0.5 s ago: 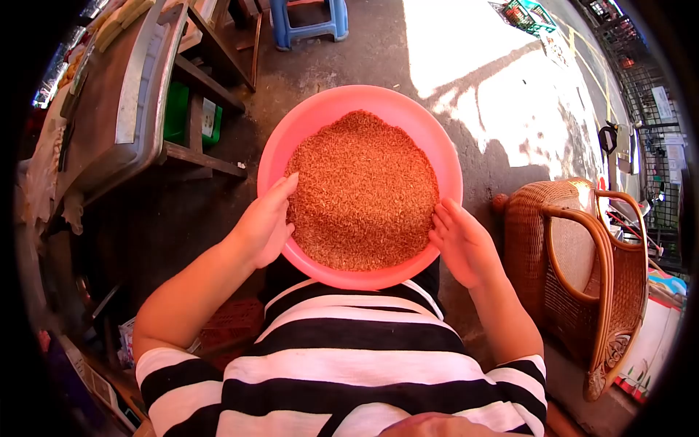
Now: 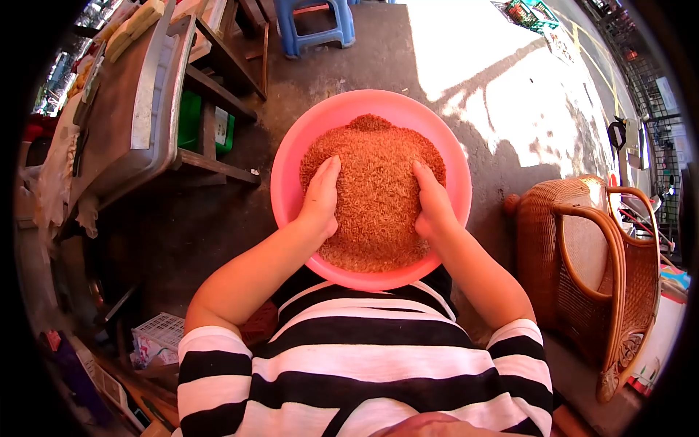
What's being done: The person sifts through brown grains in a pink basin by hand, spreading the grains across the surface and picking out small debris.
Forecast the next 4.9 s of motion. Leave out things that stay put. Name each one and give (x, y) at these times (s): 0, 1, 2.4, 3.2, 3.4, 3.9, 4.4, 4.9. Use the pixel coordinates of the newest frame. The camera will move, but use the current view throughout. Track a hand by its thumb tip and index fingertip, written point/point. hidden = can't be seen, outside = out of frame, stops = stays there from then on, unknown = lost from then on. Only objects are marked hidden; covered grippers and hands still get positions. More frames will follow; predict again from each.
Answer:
left hand: (333, 158)/(343, 155) (347, 174)/(358, 169) (330, 182)/(329, 163) (303, 199)/(300, 171) (302, 201)/(289, 169) (309, 227)/(307, 206) stops
right hand: (417, 161)/(405, 158) (387, 227)/(379, 216) (410, 200)/(407, 179) (402, 208)/(397, 192) (408, 202)/(403, 189) (401, 204)/(393, 197) (390, 208)/(381, 202) (389, 205)/(385, 198)

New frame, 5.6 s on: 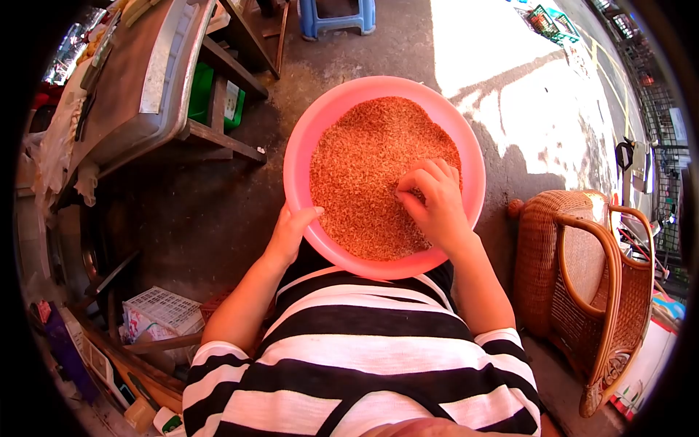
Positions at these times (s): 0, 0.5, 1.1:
right hand: (405, 194)/(407, 190) (412, 186)/(410, 181) (420, 180)/(423, 172)

